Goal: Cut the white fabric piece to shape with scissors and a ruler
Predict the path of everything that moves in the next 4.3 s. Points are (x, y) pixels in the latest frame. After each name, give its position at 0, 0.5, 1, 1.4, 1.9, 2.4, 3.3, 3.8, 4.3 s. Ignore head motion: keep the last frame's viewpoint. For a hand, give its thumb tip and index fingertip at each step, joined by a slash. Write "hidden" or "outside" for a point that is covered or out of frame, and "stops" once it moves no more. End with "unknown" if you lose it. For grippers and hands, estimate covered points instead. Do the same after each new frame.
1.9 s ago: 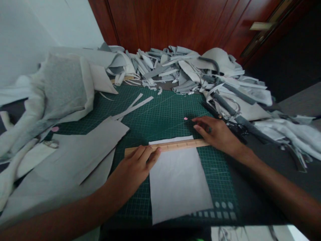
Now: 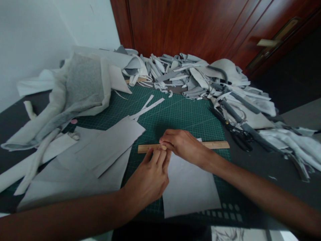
wooden ruler: (182, 147) (182, 146) (179, 146) (180, 146) (183, 144) (184, 120) (179, 120) stops
white fabric piece: (189, 178) (189, 178) (189, 178) (189, 178) (189, 178) (189, 178) (187, 172) (177, 153) (167, 145)
black scissors: (234, 131) (234, 131) (234, 131) (234, 131) (234, 131) (234, 131) (232, 127) (225, 127) (219, 117)
small pink tailor's chalk: (161, 143) (169, 142) (187, 141) (201, 139) (201, 122) (195, 115) stops
left hand: (167, 170)/(169, 150) (167, 167)/(170, 147) (163, 169)/(169, 148) (163, 170)/(169, 148) (160, 147)/(163, 139) (155, 123)/(155, 122) (167, 146)/(159, 143) (168, 123)/(169, 126) (160, 119)/(160, 124)
right hand: (163, 143)/(163, 149) (169, 143)/(169, 147) (190, 141)/(188, 145) (203, 140)/(201, 144) (206, 124)/(202, 120) (205, 131)/(202, 128) (238, 134)/(241, 132) (237, 137)/(238, 134) (218, 126)/(223, 117)

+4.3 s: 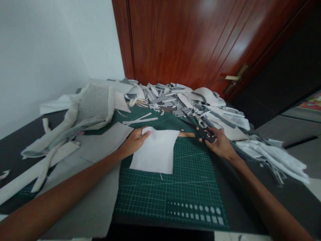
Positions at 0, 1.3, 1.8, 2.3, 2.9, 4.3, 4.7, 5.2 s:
white fabric piece: (155, 151) (160, 153) (159, 153) (159, 153) (159, 153) (158, 153) (159, 153) (161, 153)
black scissors: (200, 131) (195, 148) stops
right hand: (200, 138)/(205, 131) (199, 157)/(204, 152) (198, 156)/(204, 153) (197, 158)/(205, 153) (198, 155)/(205, 153) (198, 155)/(208, 155) stops

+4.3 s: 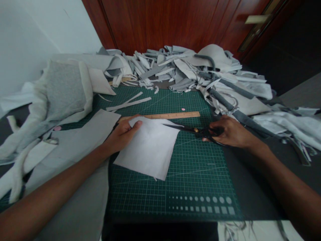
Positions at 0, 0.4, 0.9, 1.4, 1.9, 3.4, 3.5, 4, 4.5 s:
white fabric piece: (149, 147) (150, 147) (153, 147) (154, 148) (154, 150) (155, 148) (155, 148) (155, 149) (155, 150)

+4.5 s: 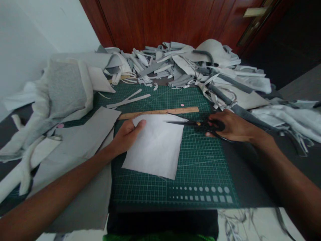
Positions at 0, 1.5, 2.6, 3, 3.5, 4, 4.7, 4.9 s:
left hand: (146, 120)/(148, 128) (147, 119)/(150, 124) (147, 119)/(149, 127) (147, 119)/(147, 128) (147, 120)/(147, 130) (148, 121)/(138, 133) (149, 121)/(142, 131) (149, 121)/(147, 130)
right hand: (205, 134)/(213, 129) (206, 135)/(217, 132) (206, 135)/(219, 131) (207, 135)/(219, 131) (207, 134)/(220, 130) (205, 135)/(215, 130) stops

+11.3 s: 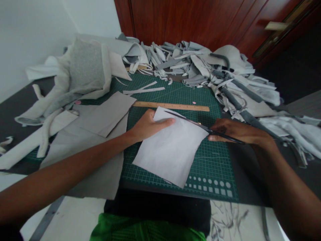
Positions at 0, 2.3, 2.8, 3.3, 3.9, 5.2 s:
white fabric piece: (170, 146) (171, 151) (171, 154) (171, 153) (166, 149) (169, 150)
left hand: (174, 122)/(169, 124) (177, 124)/(175, 123) (177, 125)/(176, 122) (177, 125)/(177, 121) (169, 117)/(162, 127) (170, 117)/(162, 128)

